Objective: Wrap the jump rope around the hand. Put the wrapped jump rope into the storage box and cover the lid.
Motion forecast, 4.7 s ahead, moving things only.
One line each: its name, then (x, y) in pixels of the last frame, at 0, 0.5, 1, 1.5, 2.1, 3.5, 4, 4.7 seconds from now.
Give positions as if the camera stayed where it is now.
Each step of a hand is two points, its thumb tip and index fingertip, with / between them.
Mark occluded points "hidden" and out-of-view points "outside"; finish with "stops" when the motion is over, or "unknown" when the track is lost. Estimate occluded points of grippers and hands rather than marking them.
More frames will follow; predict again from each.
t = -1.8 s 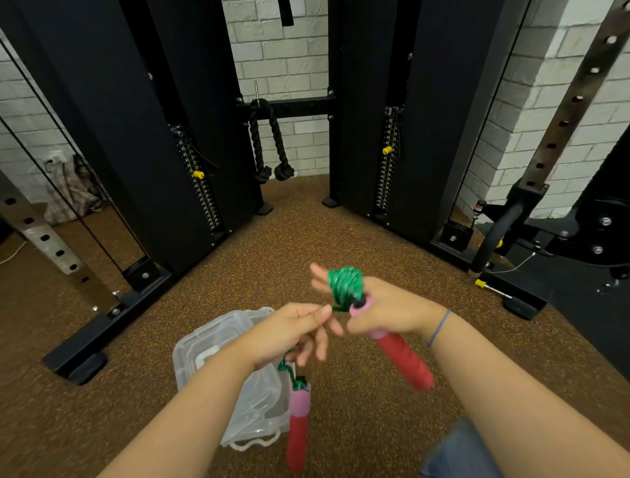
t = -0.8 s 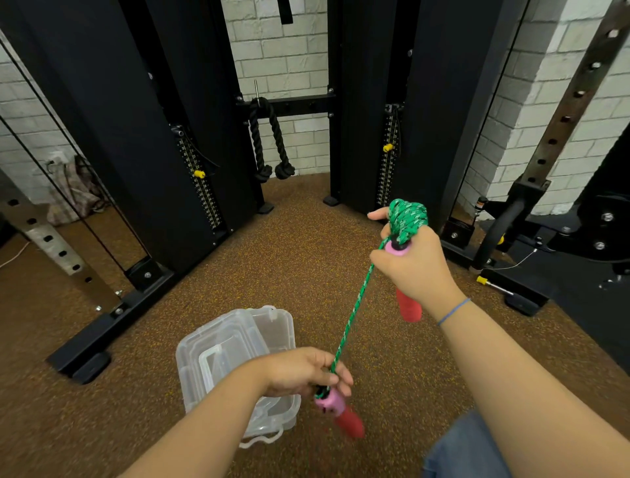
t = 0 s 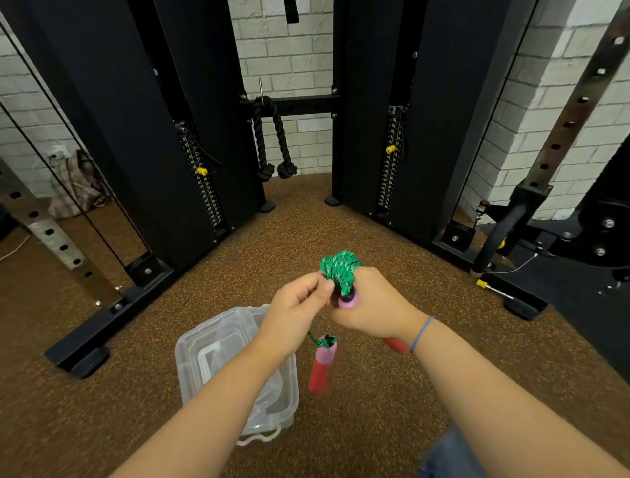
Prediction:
green jump rope with red and pink handles: (340, 291) (351, 331) (349, 333) (347, 317) (348, 299) (347, 337) (336, 342) (332, 328)
left hand: (334, 283)/(330, 306) (355, 305)/(337, 305) (324, 278)/(333, 293) (322, 296)/(334, 295) (334, 311)/(325, 326) (335, 360)/(347, 311) (332, 361)/(339, 340) (335, 320)/(322, 332)
right hand: (334, 309)/(341, 306) (371, 348)/(356, 336) (348, 320)/(300, 305) (348, 314)/(300, 255) (346, 320)/(314, 269) (371, 352)/(343, 361) (358, 338)/(305, 338) (329, 316)/(314, 326)

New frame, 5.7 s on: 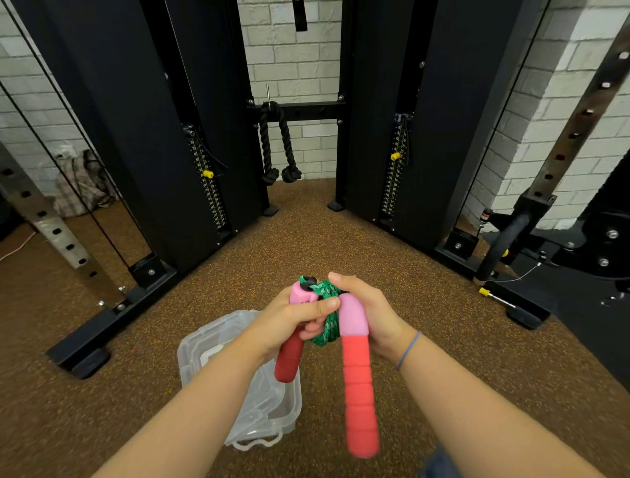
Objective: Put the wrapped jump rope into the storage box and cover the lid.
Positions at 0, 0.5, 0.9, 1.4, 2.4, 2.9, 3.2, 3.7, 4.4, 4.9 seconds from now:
green jump rope with red and pink handles: (330, 330) (327, 326) (317, 327) (316, 316) (284, 332) (256, 327) (239, 341) (204, 358) (189, 364) (201, 337)
clear plastic lid with white handle: (230, 371) (230, 371) (230, 371) (230, 371) (230, 371) (230, 371) (230, 371) (230, 371) (223, 372) (260, 323)
left hand: (340, 309)/(314, 318) (343, 299)/(340, 297) (320, 284)/(331, 299) (317, 299)/(319, 302) (288, 288)/(295, 303) (269, 300)/(259, 306) (247, 316)/(228, 308) (213, 331)/(213, 330) (202, 339)/(196, 337) (215, 309)/(205, 310)
right hand: (321, 281)/(310, 303) (327, 268)/(350, 298) (304, 317)/(316, 308) (318, 312)/(319, 294) (287, 316)/(284, 300) (276, 293)/(257, 295) (256, 293)/(238, 300) (230, 306)/(212, 315) (239, 362)/(263, 340) (286, 320)/(303, 304)

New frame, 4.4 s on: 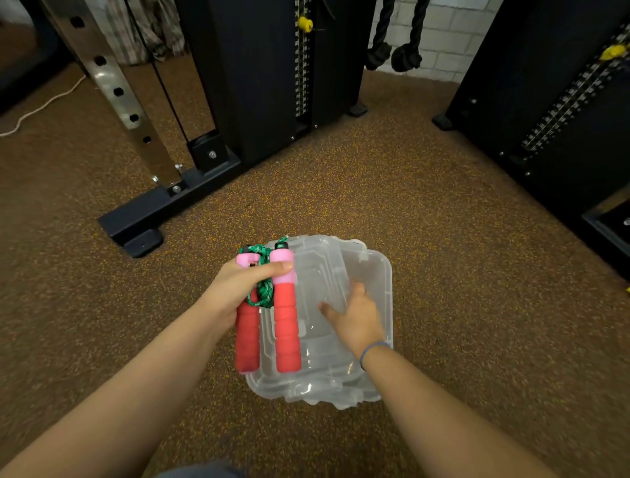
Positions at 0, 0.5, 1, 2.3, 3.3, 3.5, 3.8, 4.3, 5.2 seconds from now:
green jump rope with red and pink handles: (266, 296) (283, 263) (338, 302) (322, 329) (342, 329) (338, 325) (334, 325) (356, 292) (425, 257)
clear plastic storage box: (327, 325) (327, 325) (327, 325) (327, 325) (327, 325) (335, 327) (335, 328) (363, 285) (428, 262)
clear plastic lid with white handle: (305, 315) (370, 269) (448, 261) (399, 315) (341, 316) (340, 315) (338, 314) (372, 273) (452, 244)
left hand: (288, 269)/(279, 264) (313, 234)/(292, 227) (362, 286)/(345, 281) (329, 303)/(320, 297) (311, 352)/(294, 368) (317, 370)/(315, 381) (319, 372)/(317, 374) (316, 280)/(309, 292) (396, 218)/(370, 214)
right hand: (320, 303)/(350, 281) (397, 271)/(420, 253) (480, 269)/(491, 259) (431, 315)/(455, 299) (359, 294)/(392, 283) (350, 256)/(383, 236) (337, 254)/(346, 238) (408, 242)/(414, 244) (501, 247)/(511, 260)

